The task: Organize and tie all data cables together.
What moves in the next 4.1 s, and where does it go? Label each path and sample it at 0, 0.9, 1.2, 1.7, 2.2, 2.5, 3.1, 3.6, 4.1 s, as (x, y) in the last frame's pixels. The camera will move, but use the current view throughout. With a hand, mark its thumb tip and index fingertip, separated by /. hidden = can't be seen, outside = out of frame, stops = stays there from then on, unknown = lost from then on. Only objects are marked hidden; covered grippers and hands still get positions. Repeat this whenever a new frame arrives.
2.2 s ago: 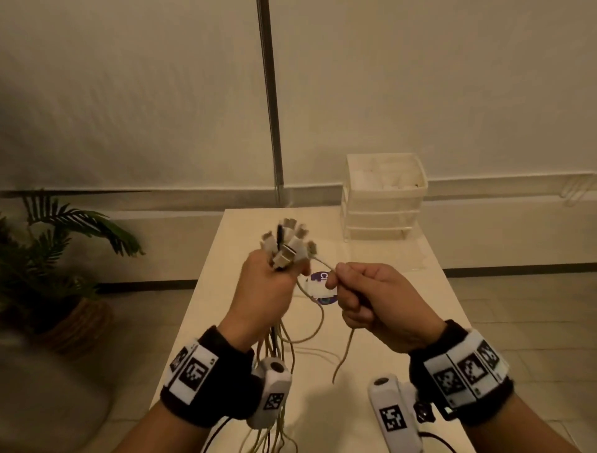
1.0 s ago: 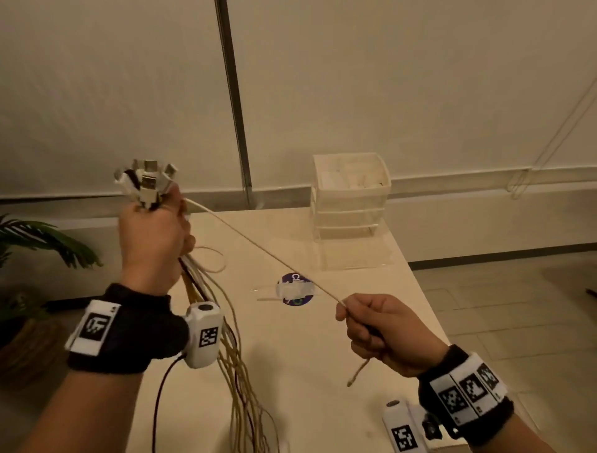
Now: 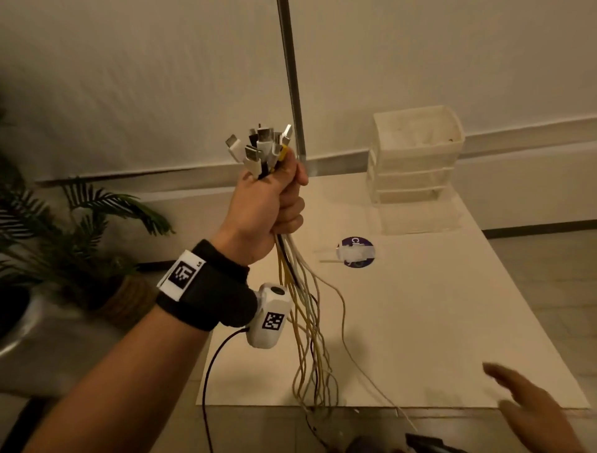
bundle of white, yellow and black data cables: (294, 271) (271, 301) (292, 279) (322, 267) (350, 248) (379, 209) (374, 161) (397, 127) (405, 173)
left hand: (289, 153)/(302, 183) (184, 159)/(209, 199) (247, 144)/(263, 201) (221, 250)/(260, 274) (345, 271)/(346, 261) (322, 198)/(338, 197) (310, 128)/(312, 122) (336, 141)/(336, 151) (340, 185)/(343, 190)
right hand: (491, 391)/(473, 354) (301, 378)/(319, 377) (278, 314)/(293, 322) (331, 291)/(372, 308) (343, 268)/(386, 272) (399, 264)/(421, 271) (409, 309)/(410, 325) (401, 226)/(398, 214) (377, 251)/(374, 203)

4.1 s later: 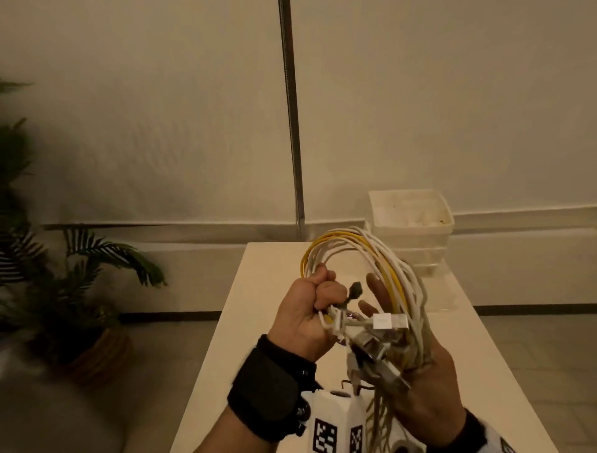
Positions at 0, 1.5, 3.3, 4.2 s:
bundle of white, yellow and black data cables: (387, 276) (383, 343) (320, 372) (309, 350)
left hand: (326, 274)/(329, 282) (376, 359)/(396, 378) (292, 295)/(308, 321) (282, 232)/(284, 257)
right hand: (354, 364)/(355, 307) (359, 360)/(359, 334) outside (289, 432)/outside

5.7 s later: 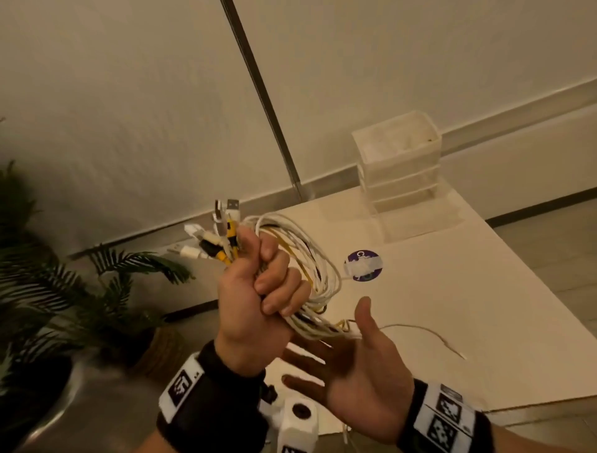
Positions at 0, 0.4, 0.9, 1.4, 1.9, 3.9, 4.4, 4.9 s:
bundle of white, yellow and black data cables: (308, 276) (338, 341) (351, 331) (363, 325) (337, 295) hidden hidden (313, 230)
left hand: (249, 224)/(269, 258) (287, 282)/(289, 318) (320, 291)/(309, 319) (338, 286)/(328, 314) (352, 249)/(361, 245) unknown
right hand: (352, 301)/(291, 325) (351, 295)/(344, 296) (347, 243)/(352, 254) (327, 256)/(348, 259) (360, 269)/(354, 288) unknown

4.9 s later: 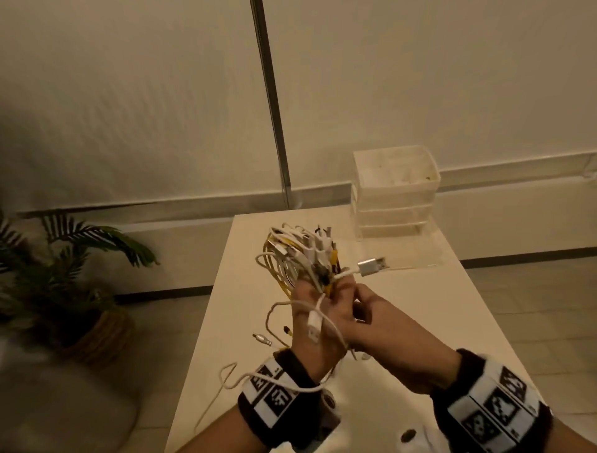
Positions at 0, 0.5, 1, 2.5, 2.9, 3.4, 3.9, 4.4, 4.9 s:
bundle of white, yellow and black data cables: (300, 262) (262, 239) (256, 246) (326, 289) (303, 338) (306, 332) (357, 295) (303, 354) (322, 377)
left hand: (343, 274)/(344, 274) (295, 237)/(297, 254) (302, 246)/(301, 251) (309, 259)/(314, 259) (306, 334)/(329, 319) (323, 298)/(323, 319) (315, 229)/(310, 268) (287, 312)/(259, 329) (340, 351)/(322, 369)
right hand: (317, 325)/(321, 295) (361, 357)/(357, 348) (376, 310)/(379, 312) (342, 289)/(362, 230) (313, 312)/(317, 308) (356, 318)/(345, 295) (297, 422)/(303, 415) (400, 422)/(406, 426) (386, 295)/(381, 279)

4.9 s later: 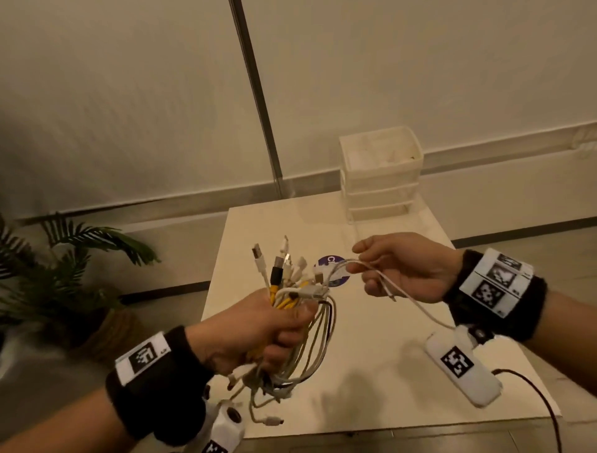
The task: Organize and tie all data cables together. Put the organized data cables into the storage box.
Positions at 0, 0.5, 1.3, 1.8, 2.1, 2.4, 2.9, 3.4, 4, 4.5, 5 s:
bundle of white, yellow and black data cables: (303, 332) (300, 289) (277, 275) (299, 330) (302, 355) (309, 343) (312, 293) (332, 323) (402, 261) (396, 222) (384, 225)
left hand: (316, 306)/(300, 322) (309, 270)/(319, 286) (261, 226)/(260, 251) (328, 299)/(318, 308) (332, 320)/(317, 323) (329, 327)/(338, 324) (289, 296)/(294, 268) (309, 292)/(318, 302) (381, 244)/(384, 249) (378, 209)/(387, 219) (371, 205)/(368, 215)
right hand: (361, 259)/(356, 245) (321, 272)/(311, 248) (391, 312)/(388, 315) (335, 299)/(270, 224) (311, 328)/(287, 272) (316, 321)/(285, 266) (333, 266)/(324, 255) (347, 309)/(346, 306) (421, 241)/(411, 239) (408, 208)/(405, 215) (392, 211)/(392, 215)

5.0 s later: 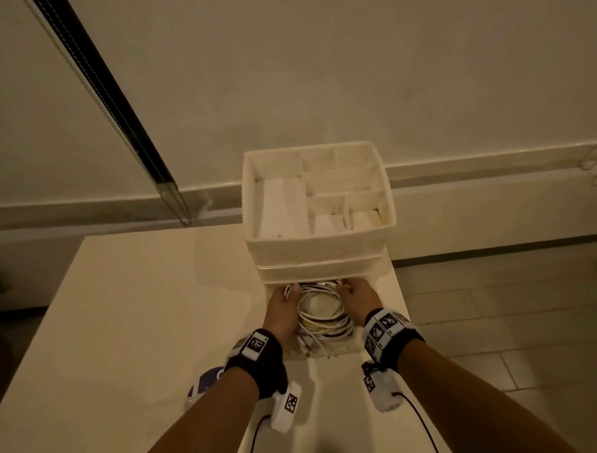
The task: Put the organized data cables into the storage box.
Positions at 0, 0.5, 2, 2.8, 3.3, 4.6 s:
left hand: (301, 279)/(299, 285) (304, 338)/(306, 310) (298, 333)/(305, 327) (292, 289)/(289, 291) (297, 304)/(292, 284) (279, 281)/(270, 269)
right hand: (338, 287)/(337, 288) (352, 313)/(353, 291) (342, 332)/(337, 331) (350, 291)/(345, 297) (350, 294)/(350, 294) (366, 274)/(364, 253)

